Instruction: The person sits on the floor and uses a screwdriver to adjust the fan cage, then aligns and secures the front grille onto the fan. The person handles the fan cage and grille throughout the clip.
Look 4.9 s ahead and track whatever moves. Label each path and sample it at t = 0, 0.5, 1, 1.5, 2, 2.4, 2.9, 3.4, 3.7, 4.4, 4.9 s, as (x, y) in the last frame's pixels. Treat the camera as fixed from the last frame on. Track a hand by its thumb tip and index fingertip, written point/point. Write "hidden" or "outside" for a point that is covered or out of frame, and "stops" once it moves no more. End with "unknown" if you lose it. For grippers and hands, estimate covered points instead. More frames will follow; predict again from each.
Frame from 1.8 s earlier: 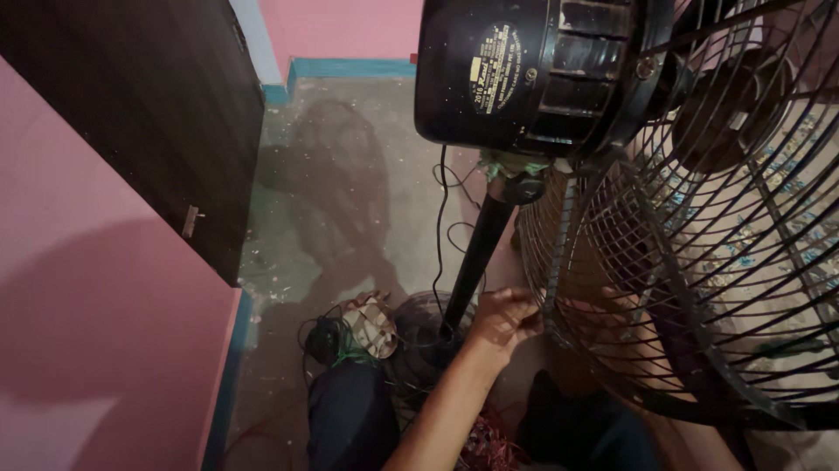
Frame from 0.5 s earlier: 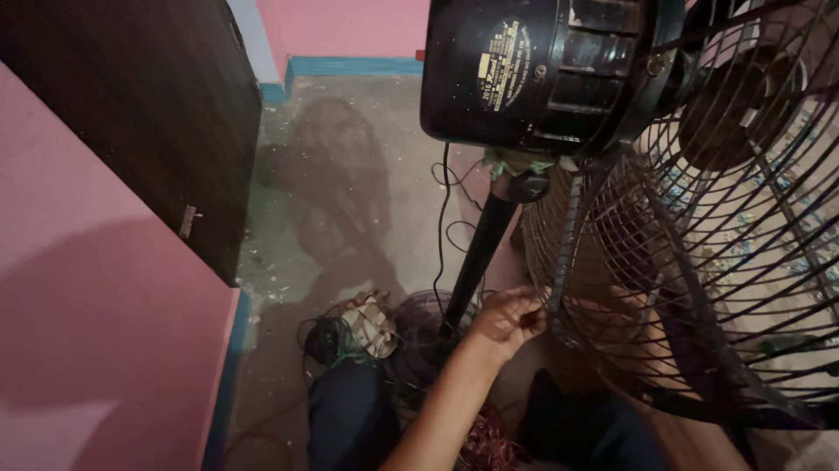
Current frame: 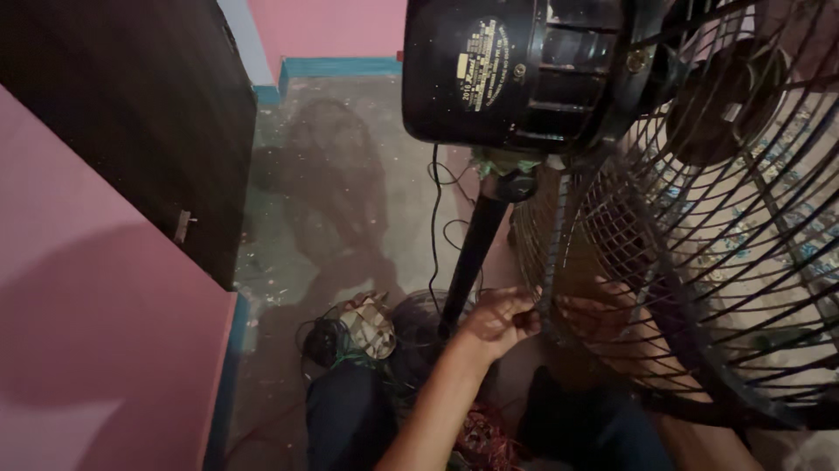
left hand: (528, 296)/(532, 295) (519, 289)/(519, 296) (521, 291)/(532, 290) (532, 295)/(533, 297) (529, 304)/(531, 301) (534, 302)/(535, 301) (518, 315)/(517, 308) (532, 300)/(534, 297) (537, 296)/(536, 298) (528, 296)/(527, 292) (518, 276)/(532, 277)

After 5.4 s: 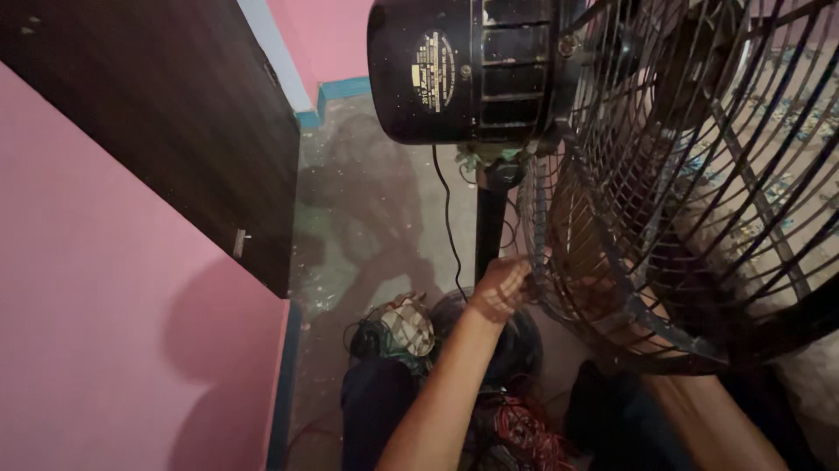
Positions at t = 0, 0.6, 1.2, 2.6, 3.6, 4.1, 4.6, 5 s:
black pedestal fan with wire cage: (629, 154) (629, 156) (632, 150) (630, 148) (624, 127) (634, 139) stops
left hand: (527, 256)/(544, 256) (516, 250)/(542, 256) (520, 254)/(528, 260) (518, 265)/(527, 256) (522, 265)/(539, 263) (528, 268)/(530, 273) (523, 269)/(525, 273) (529, 269)/(537, 270)

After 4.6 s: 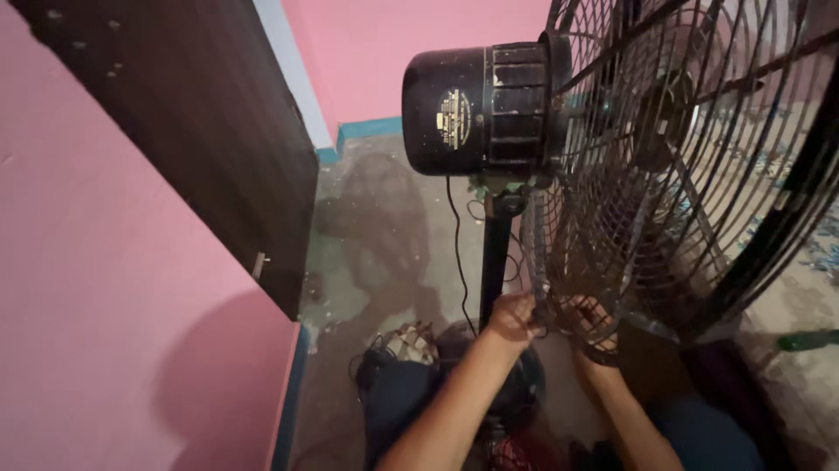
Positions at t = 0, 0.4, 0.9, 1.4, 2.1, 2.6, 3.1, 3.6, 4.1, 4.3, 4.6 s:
left hand: (525, 290)/(527, 294) (530, 289)/(538, 290) (527, 293)/(529, 296) (525, 291)/(531, 289) (535, 284)/(544, 279) (528, 281)/(547, 280) (529, 285)/(549, 279) (522, 285)/(527, 292) stops
right hand: (570, 310)/(570, 304) (572, 328)/(566, 308) (573, 328)/(568, 303) (574, 329)/(572, 304) (576, 329)/(576, 305) (576, 328)/(576, 305) (574, 328)/(574, 306) (574, 329)/(573, 309) (565, 324)/(563, 305) (551, 316)/(548, 298) (564, 301)/(552, 293)

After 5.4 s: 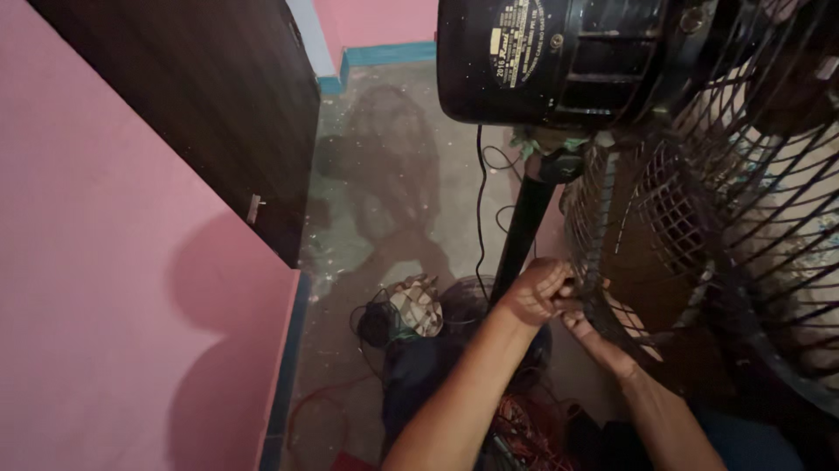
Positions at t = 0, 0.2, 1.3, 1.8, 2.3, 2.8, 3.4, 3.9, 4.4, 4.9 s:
black pedestal fan with wire cage: (705, 157) (703, 156) (692, 145) (698, 148) (704, 150) (707, 148) (704, 145) (704, 146) (705, 147) (697, 141)
left hand: (554, 263)/(568, 271) (553, 260)/(566, 267) (548, 273)/(556, 274) (553, 284)/(552, 287) (568, 282)/(563, 280) (568, 293)/(572, 275) (572, 284)/(577, 278) (575, 289)/(572, 279) stops
right hand: (597, 286)/(581, 276) (600, 288)/(581, 277) (618, 295)/(605, 282) (614, 295)/(601, 286) stops

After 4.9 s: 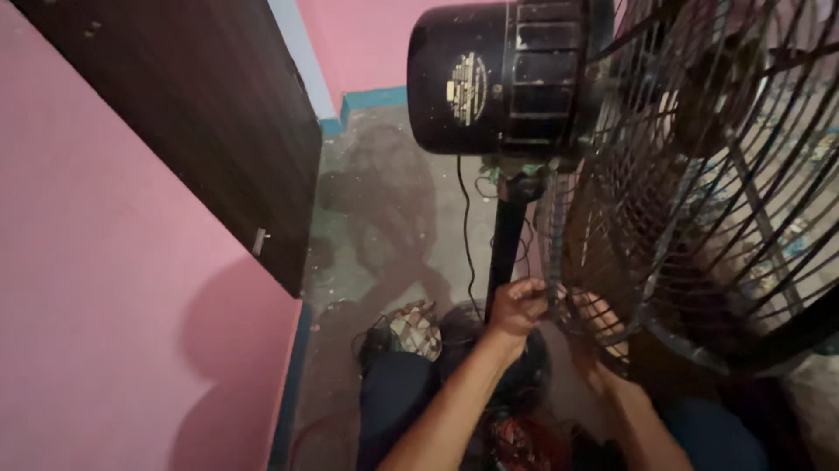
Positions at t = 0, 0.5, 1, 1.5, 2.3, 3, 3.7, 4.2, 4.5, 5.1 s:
black pedestal fan with wire cage: (652, 164) (657, 164) (657, 172) (655, 165) (656, 168) (657, 173) (649, 191) (647, 200) (651, 201) (649, 185)
right hand: (590, 307)/(579, 301) (588, 309)/(577, 301) (587, 308)/(576, 301) (584, 307)/(573, 299) (582, 312)/(571, 302) (580, 314)/(570, 303) (582, 314)/(573, 303) (581, 316)/(571, 304) (580, 316)/(571, 303) (564, 319)/(565, 302)

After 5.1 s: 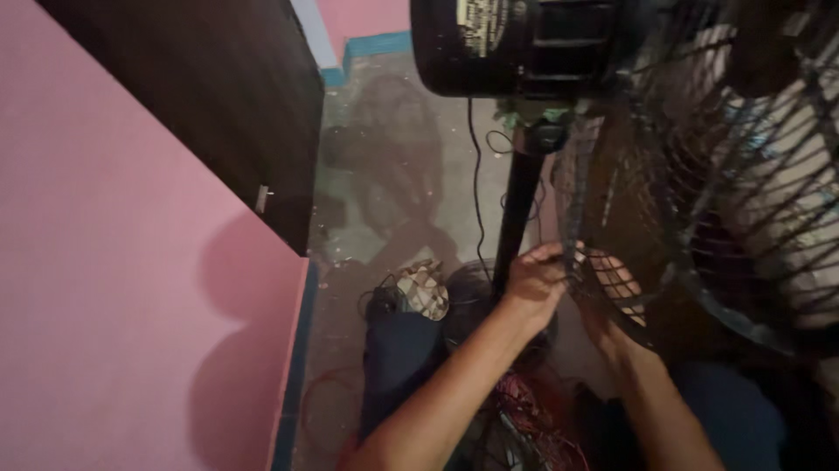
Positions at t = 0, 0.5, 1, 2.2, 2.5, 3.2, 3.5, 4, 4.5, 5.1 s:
black pedestal fan with wire cage: (682, 131) (676, 127) (678, 125) (677, 124) (678, 127) (684, 128) (687, 116) (685, 107) (689, 83) outside
left hand: (567, 263)/(559, 253) (545, 249)/(552, 244) (539, 241)/(545, 233) (564, 261)/(550, 227) (561, 260)/(546, 231) (556, 261)/(552, 247) (557, 264)/(556, 255) (562, 264)/(563, 251) (567, 302)/(539, 267) outside
right hand: (579, 280)/(579, 262) (576, 282)/(578, 262) (598, 276)/(589, 261) (601, 272)/(593, 259) (604, 269)/(595, 257) (591, 274)/(583, 263) (614, 276)/(598, 263) (594, 273)/(584, 260) (618, 300)/(639, 289) outside

